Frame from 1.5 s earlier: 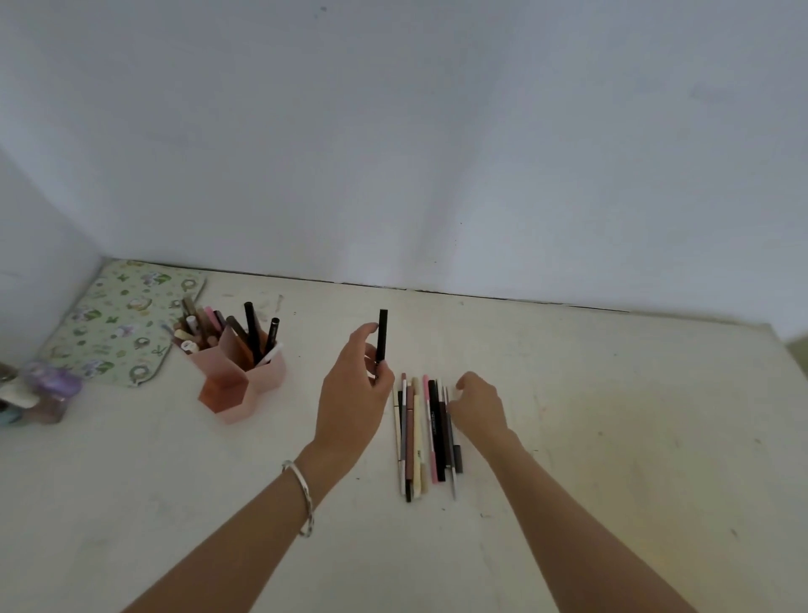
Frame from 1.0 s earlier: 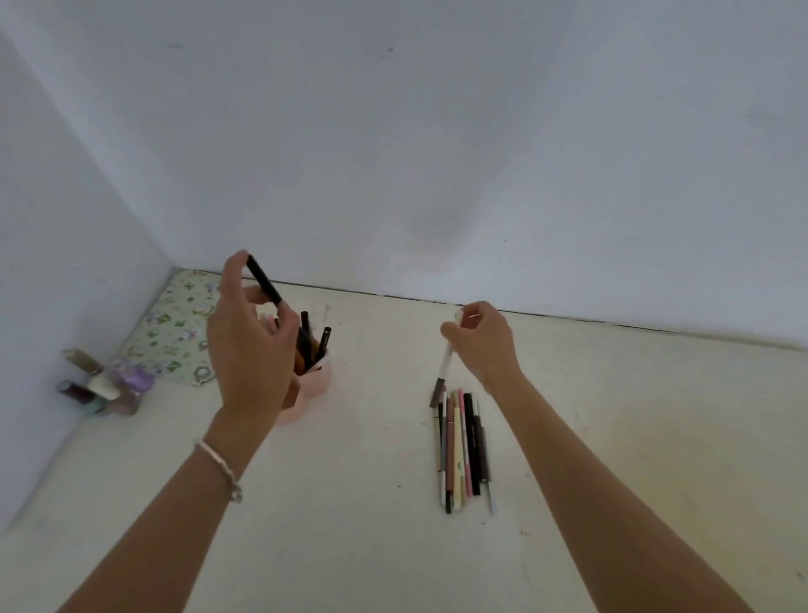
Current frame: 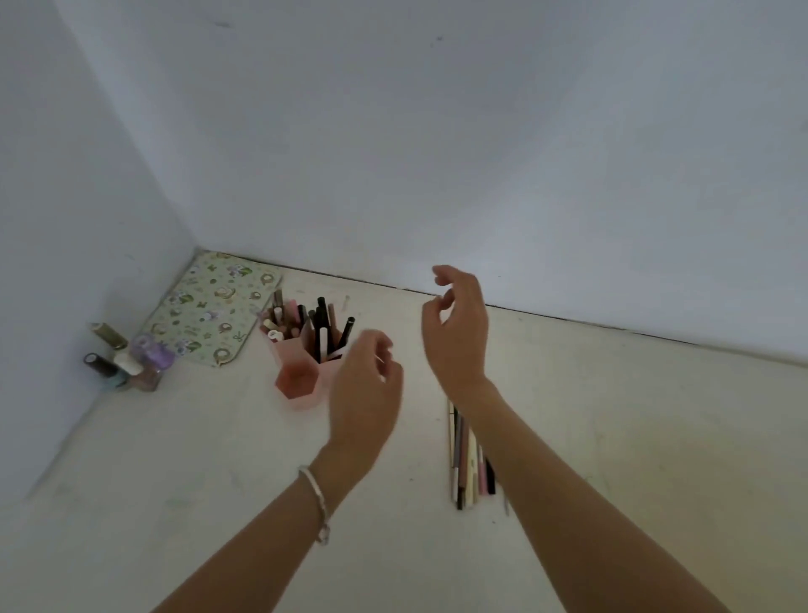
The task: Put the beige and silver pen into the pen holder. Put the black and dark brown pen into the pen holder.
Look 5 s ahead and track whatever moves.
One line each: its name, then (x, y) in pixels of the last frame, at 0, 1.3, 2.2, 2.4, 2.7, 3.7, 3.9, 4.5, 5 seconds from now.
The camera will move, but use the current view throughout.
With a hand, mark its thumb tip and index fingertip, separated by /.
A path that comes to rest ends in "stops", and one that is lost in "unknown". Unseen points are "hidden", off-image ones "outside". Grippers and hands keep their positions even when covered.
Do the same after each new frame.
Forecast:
slim beige pen: (451, 442) hidden (317, 293) (295, 312) hidden hidden hidden hidden hidden
silver pen with gray barrel: (506, 449) (506, 449) (474, 363) (412, 344) (370, 327) hidden hidden hidden hidden
thin black pen: (457, 455) (457, 455) (457, 455) (457, 455) (457, 455) (457, 455) (457, 455) (470, 349) (308, 279)
dark brown pen with silver cap: (523, 444) (523, 444) (523, 444) (523, 444) (523, 444) (523, 444) (523, 444) (523, 444) (497, 338)
left hand: (385, 359)/(389, 346) (451, 419)/(450, 422) (310, 267)/(288, 230) (293, 294)/(278, 266) (280, 308)/(272, 288) (456, 419)/(450, 409) (454, 424)/(451, 407) (469, 321)/(464, 287) (300, 251)/(290, 214)
right hand: (439, 305)/(434, 272) (528, 370)/(520, 349) (483, 337)/(487, 312) (436, 313)/(445, 283) (403, 302)/(416, 272) (558, 340)/(552, 307) (569, 366)/(564, 334) (523, 419)/(522, 399) (513, 317)/(519, 289)

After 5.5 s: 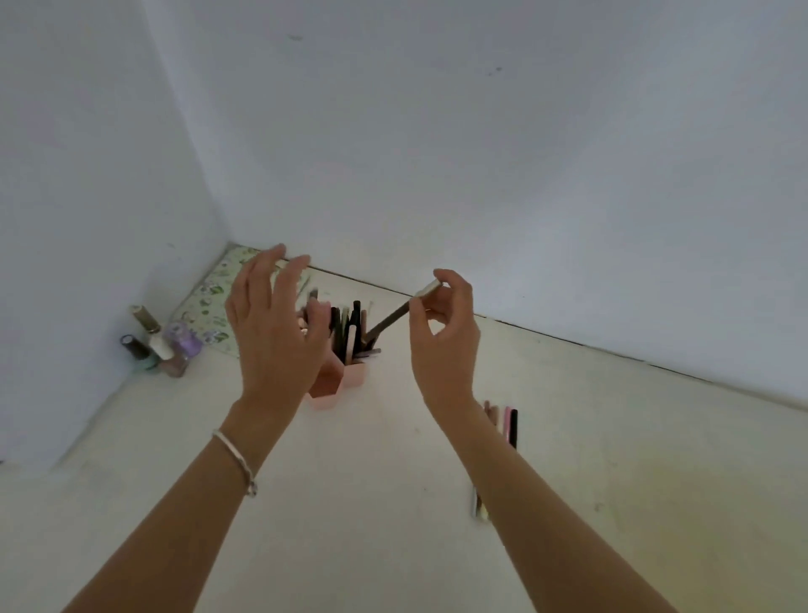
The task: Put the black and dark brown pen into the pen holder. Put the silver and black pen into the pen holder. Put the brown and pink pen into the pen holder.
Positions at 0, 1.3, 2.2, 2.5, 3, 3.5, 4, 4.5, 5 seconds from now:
slim silver pen: (475, 499) hidden (397, 290) hidden hidden hidden hidden hidden hidden
thick black pen: (514, 431) (514, 431) (530, 377) (457, 313) (355, 327) stops
brown pen: (489, 447) (489, 447) (489, 447) (489, 447) (489, 447) (496, 413) (503, 375) (383, 292) hidden
pink pen: (506, 426) (506, 426) (506, 426) (506, 426) (506, 426) (506, 426) (506, 426) (524, 344) (432, 298)
left hand: (307, 302)/(301, 266) (493, 426)/(481, 427) (369, 269)/(363, 222) (340, 320)/(337, 302) (298, 303)/(306, 268) (409, 387)/(411, 365) (511, 358)/(522, 325) (371, 272)/(373, 232) (341, 289)/(340, 280)
right hand: (418, 303)/(432, 274) (611, 425)/(601, 401) (530, 369)/(557, 327) (463, 309)/(498, 269) (374, 332)/(367, 316) (553, 352)/(549, 323) (558, 428)/(562, 407) (515, 337)/(545, 290) (434, 294)/(463, 253)

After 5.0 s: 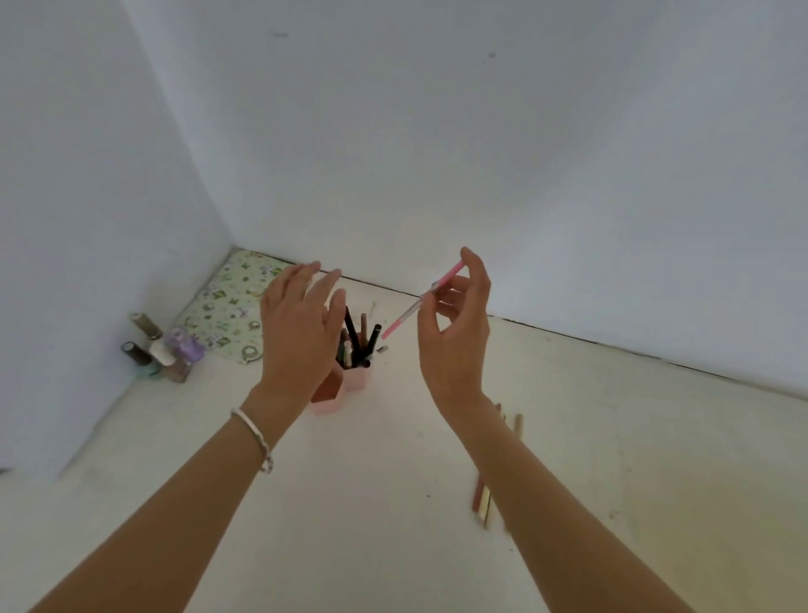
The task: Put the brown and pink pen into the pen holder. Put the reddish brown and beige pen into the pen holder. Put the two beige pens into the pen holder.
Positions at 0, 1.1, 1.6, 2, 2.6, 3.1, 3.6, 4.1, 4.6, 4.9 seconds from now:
reddish brown pen: (480, 488) (480, 488) (517, 351) (367, 261) hidden hidden hidden hidden hidden hidden
white pen with beige ends: (516, 431) (516, 431) (516, 431) (504, 352) (408, 285) hidden hidden hidden hidden hidden
pale cream pen: (485, 501) (485, 501) (485, 501) (485, 501) (485, 501) (485, 501) (485, 501) (530, 370) (353, 289) hidden
golden beige pen: (489, 508) (489, 508) (489, 508) (489, 508) (489, 508) (489, 508) (489, 508) (489, 508) (491, 263) (446, 268)
left hand: (336, 291)/(336, 282) (495, 432)/(486, 422) (499, 328)/(497, 317) (351, 242)/(337, 174) (307, 267)/(314, 254) (424, 338)/(436, 323) (502, 443)/(497, 426) (509, 349)/(507, 319) (336, 265)/(332, 230) (340, 292)/(340, 301)
right hand: (431, 295)/(460, 251) (627, 415)/(617, 391) (524, 443)/(526, 413) (508, 345)/(532, 303) (425, 281)/(460, 237) (478, 314)/(475, 288) (615, 413)/(599, 396) (498, 435)/(514, 410) (499, 254)/(545, 209) (461, 261)/(500, 221)

